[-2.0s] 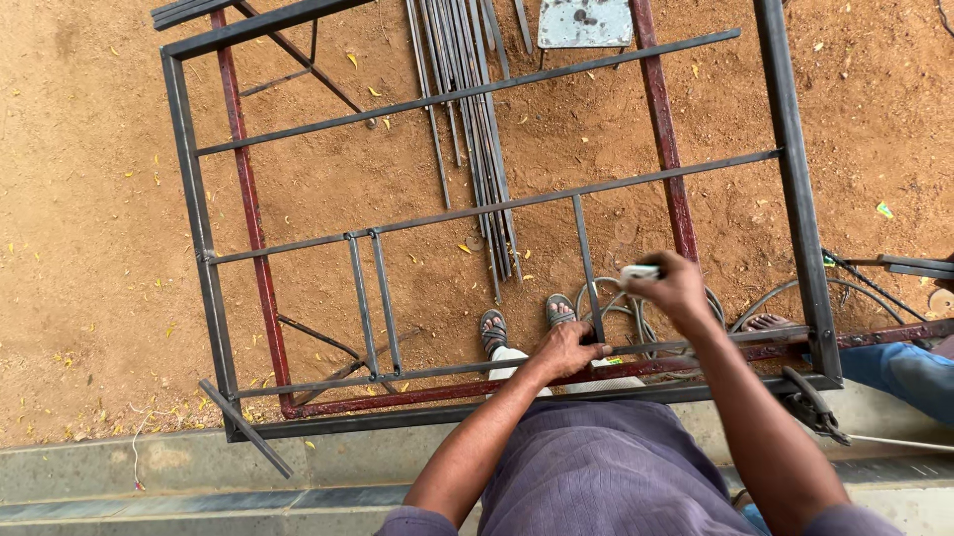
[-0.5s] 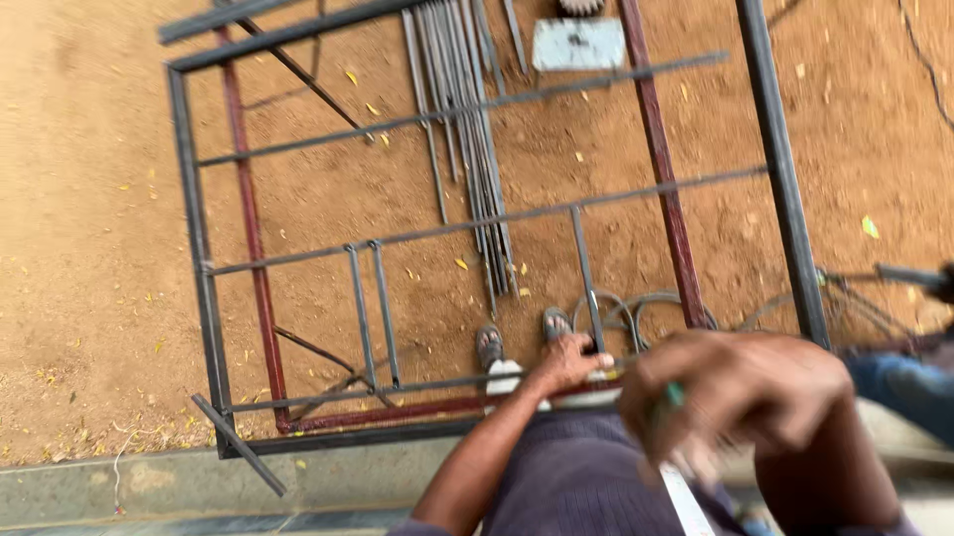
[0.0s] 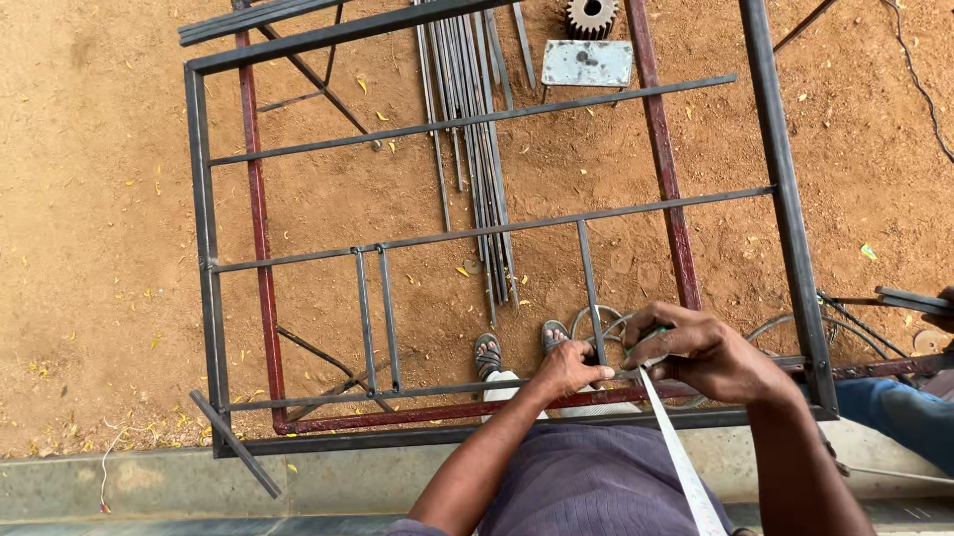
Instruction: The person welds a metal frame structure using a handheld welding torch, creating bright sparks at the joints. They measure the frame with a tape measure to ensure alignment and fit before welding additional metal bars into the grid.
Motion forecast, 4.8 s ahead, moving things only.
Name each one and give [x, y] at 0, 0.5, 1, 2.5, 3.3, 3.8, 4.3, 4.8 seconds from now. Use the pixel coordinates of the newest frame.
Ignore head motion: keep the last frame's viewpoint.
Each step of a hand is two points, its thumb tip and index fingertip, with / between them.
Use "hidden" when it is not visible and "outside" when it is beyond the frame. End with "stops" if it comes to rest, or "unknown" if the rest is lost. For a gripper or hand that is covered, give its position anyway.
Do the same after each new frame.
white tape measure: [656, 357] [652, 356] [629, 348] [518, 231] [505, 241] [509, 244] stops
left hand: [611, 377]/[598, 365] [609, 375]/[597, 355] [611, 378]/[601, 361] [589, 366]/[573, 333] [596, 374]/[591, 349] [596, 377]/[586, 340] [604, 382]/[598, 347] [608, 381]/[600, 347]
right hand: [654, 375]/[629, 365] [649, 376]/[626, 365] [627, 360]/[602, 350] [536, 219]/[534, 227] [523, 232]/[520, 240] [526, 233]/[526, 241] stops

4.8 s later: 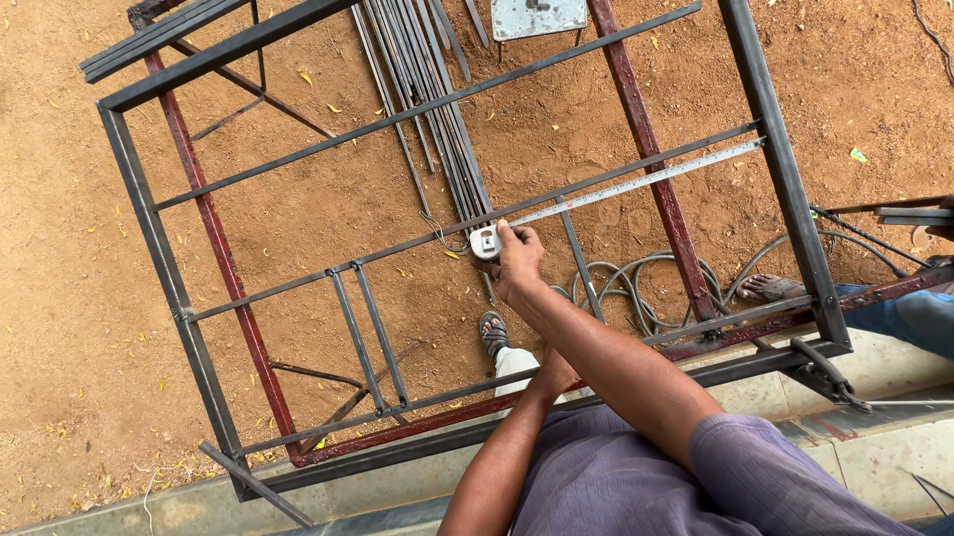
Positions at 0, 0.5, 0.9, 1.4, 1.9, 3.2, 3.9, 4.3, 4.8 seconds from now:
white tape measure: [486, 243] [491, 275] [682, 241] [684, 231] [677, 245] stops
black welding electrode holder: [826, 377] [826, 377] [826, 377] [826, 377] [826, 377] [826, 377] [805, 366] [855, 387] [651, 346]
left hand: [609, 360]/[596, 326] [601, 342]/[591, 329] [614, 341]/[600, 329] [612, 340]/[598, 329] [617, 345]/[599, 332] [609, 342]/[592, 333] [599, 340]/[591, 327] [602, 345]/[589, 332] [603, 351]/[592, 336]
right hand: [502, 224]/[503, 231] [503, 256]/[503, 258] [675, 232]/[680, 222] [682, 226]/[688, 207] [589, 203]/[592, 200] [580, 212]/[584, 202] [781, 361]/[793, 359] [856, 387]/[858, 371] [616, 371]/[677, 303]

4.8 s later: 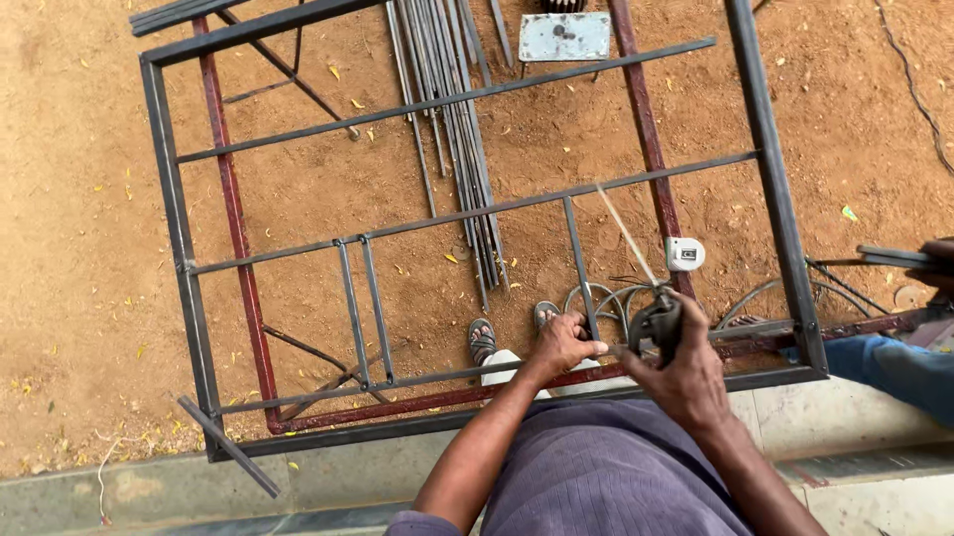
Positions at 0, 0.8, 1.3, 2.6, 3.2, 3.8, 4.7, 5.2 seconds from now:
black welding electrode holder: [657, 325] [640, 316] [637, 316] [633, 319] [630, 318] [630, 318] [646, 320] [686, 335]
right hand: [619, 354]/[683, 294] [608, 345]/[661, 273] [609, 345]/[661, 272] [606, 350]/[653, 276] [605, 350]/[650, 275] [605, 350]/[651, 278] [613, 345]/[666, 274] [644, 356]/[710, 292]

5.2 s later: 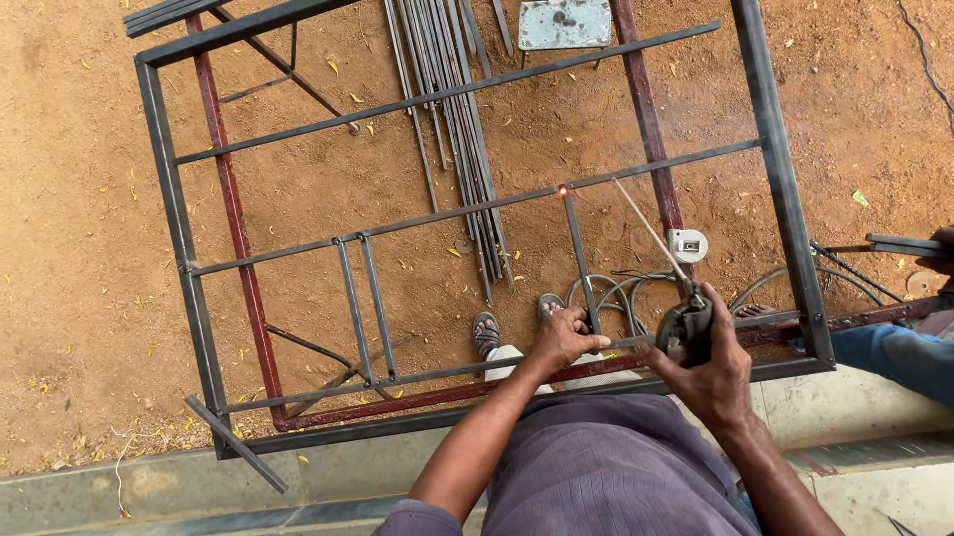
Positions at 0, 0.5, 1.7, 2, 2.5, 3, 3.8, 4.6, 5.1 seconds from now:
white tape measure: [687, 246] [687, 246] [687, 246] [687, 246] [687, 246] [638, 290] [478, 338] [525, 310] [522, 311]
black welding electrode holder: [687, 329] [803, 382] [775, 375] [780, 379] stops
left hand: [606, 342]/[591, 332] [608, 332]/[592, 322] [598, 331]/[588, 315] [595, 335]/[586, 314] [599, 334]/[583, 300] [607, 352]/[566, 287] [493, 334]/[494, 318] [536, 304]/[527, 301] [534, 308]/[525, 307]
right hand: [645, 349]/[711, 284] [735, 371]/[825, 362] [743, 351]/[771, 368] [740, 356]/[771, 374] [672, 293]/[714, 273] [617, 300]/[648, 270] [707, 277]/[699, 289] [729, 272]/[729, 273] [707, 286]/[712, 284]

